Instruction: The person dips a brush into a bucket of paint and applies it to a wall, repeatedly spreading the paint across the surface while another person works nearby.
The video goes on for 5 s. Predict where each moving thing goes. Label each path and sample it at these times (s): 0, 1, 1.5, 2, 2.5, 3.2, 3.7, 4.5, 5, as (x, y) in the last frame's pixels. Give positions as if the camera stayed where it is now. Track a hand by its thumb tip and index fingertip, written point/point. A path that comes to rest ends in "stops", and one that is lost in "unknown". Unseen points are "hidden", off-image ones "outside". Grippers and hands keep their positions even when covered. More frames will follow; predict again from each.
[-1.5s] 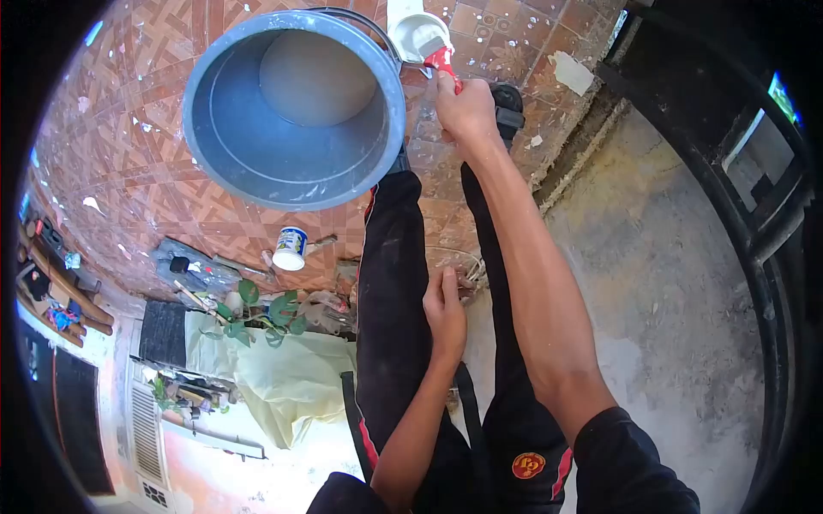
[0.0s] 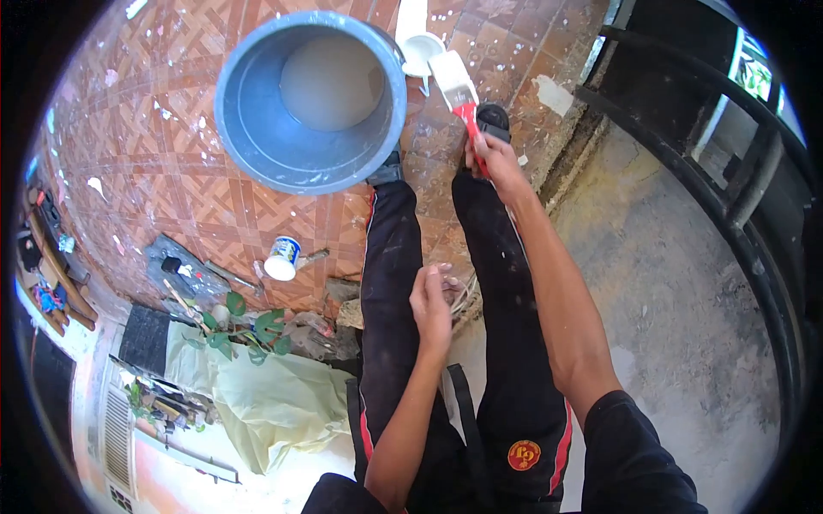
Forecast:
red-handled paintbrush: (465, 112) outside outside outside outside outside outside outside outside
right hand: (476, 133)/(469, 149) outside outside outside outside outside outside outside outside

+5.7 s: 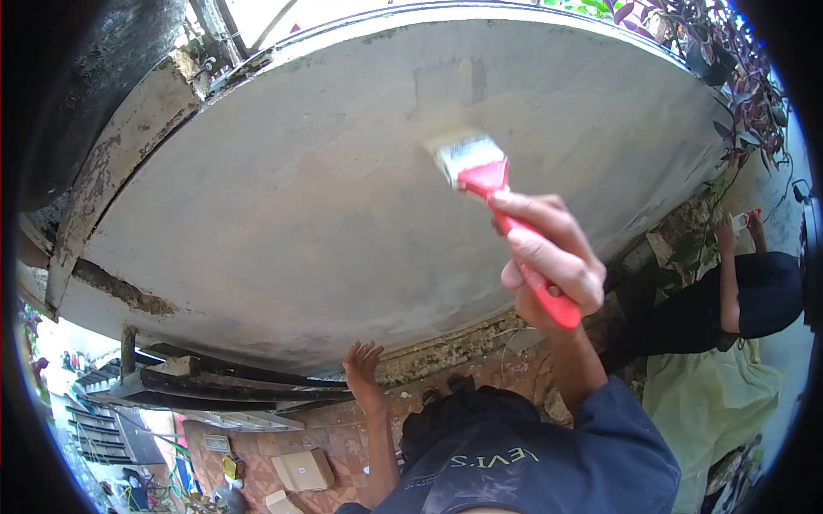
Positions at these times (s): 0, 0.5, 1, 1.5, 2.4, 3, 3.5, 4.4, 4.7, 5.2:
red-handled paintbrush: (486, 181) (468, 240) (504, 146) (511, 158) (511, 162) (462, 273) (477, 170) (450, 325) (439, 319) (420, 309)
left hand: (343, 360)/(359, 342) (341, 370)/(354, 351) (347, 363)/(361, 344) (344, 368)/(356, 348) (348, 366)/(360, 346) (344, 372)/(356, 353) (348, 372)/(360, 352) (325, 387)/(335, 363) unknown
right hand: (489, 259)/(511, 230) (474, 295)/(480, 288) (516, 212)/(543, 185) (530, 211)/(542, 176) (506, 243)/(541, 230) (470, 310)/(469, 293) (474, 258)/(512, 244) (442, 311)/(432, 309) unknown

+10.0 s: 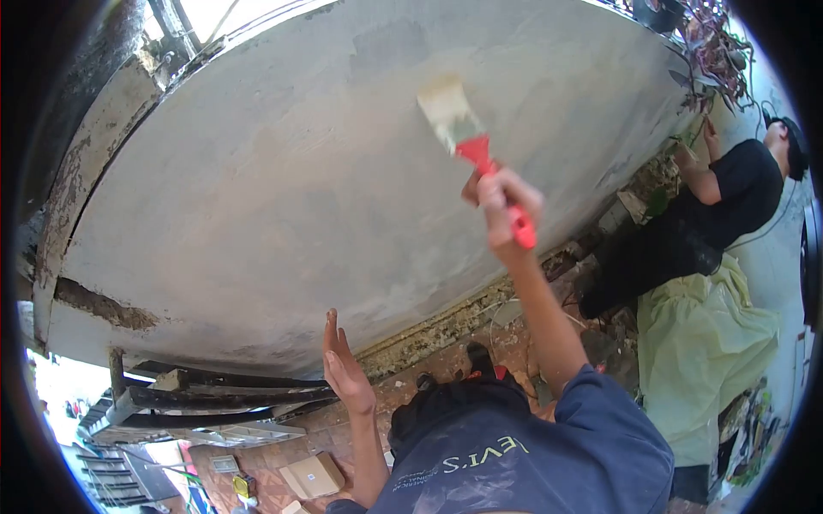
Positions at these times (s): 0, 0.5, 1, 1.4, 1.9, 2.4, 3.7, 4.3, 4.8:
red-handled paintbrush: (473, 150) (469, 242) (471, 82) (469, 283) (563, 106) (483, 282) (492, 210) (508, 150) (488, 198)
left hand: (327, 351)/(330, 315) (378, 321)/(372, 287) unknown
right hand: (486, 187)/(490, 204) (466, 245)/(473, 262) (480, 128)/(495, 151) (462, 277)/(466, 286) (573, 153)/(565, 170) (476, 279)/(482, 289) (498, 214)/(499, 227) (516, 181)/(514, 185) (487, 222)/(489, 228)

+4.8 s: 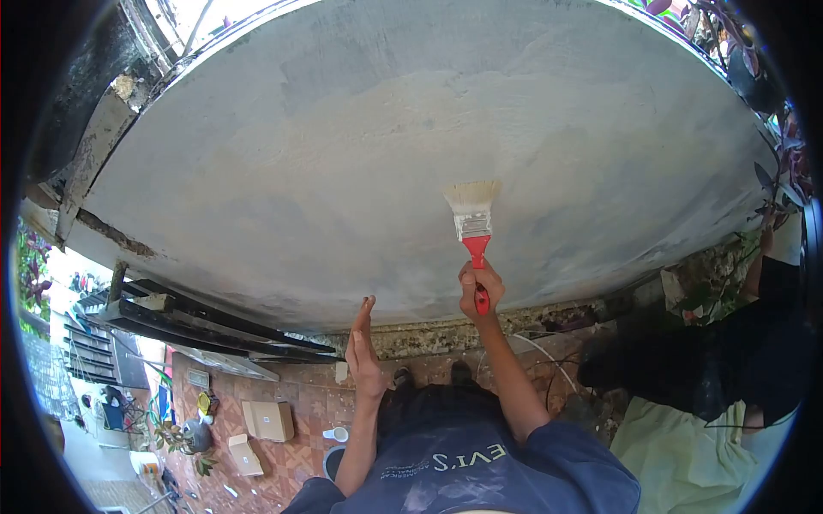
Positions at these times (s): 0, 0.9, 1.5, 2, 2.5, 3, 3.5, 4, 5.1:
red-handled paintbrush: (477, 245) (478, 253) (550, 129) (477, 316) (507, 156) (462, 256) (504, 241) (514, 249) (506, 307)
right hand: (465, 272)/(466, 278) (484, 251)/(477, 259) (555, 194)/(545, 215) (474, 305)/(474, 318) (524, 190)/(514, 221) (457, 283)/(458, 294) (515, 247)/(509, 267) (510, 275)/(511, 288) (508, 304)/(509, 318)

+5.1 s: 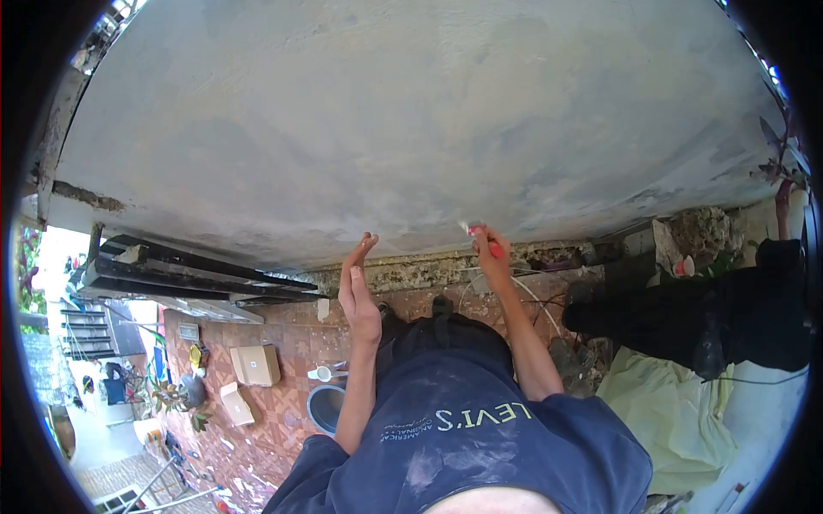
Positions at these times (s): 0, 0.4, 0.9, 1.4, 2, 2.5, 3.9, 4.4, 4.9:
red-handled paintbrush: (477, 233) (563, 101) (497, 245) (557, 49) (460, 182) (409, 197) (254, 173) (333, 263) (244, 197)
left hand: (356, 266)/(369, 242) (368, 266)/(384, 242) (358, 264)/(374, 243) (361, 259)/(383, 237) (356, 269)/(373, 253) (327, 278)/(338, 259) (196, 240)/(212, 227) (203, 238)/(220, 232) (204, 252)/(220, 247)
right hand: (479, 229)/(480, 244) (573, 139)/(563, 161) (497, 238)/(495, 248) (574, 88)/(569, 123) (452, 208)/(461, 222) (406, 196)/(405, 208) (245, 210)/(256, 220) (333, 259)/(329, 261) (244, 207)/(252, 221)

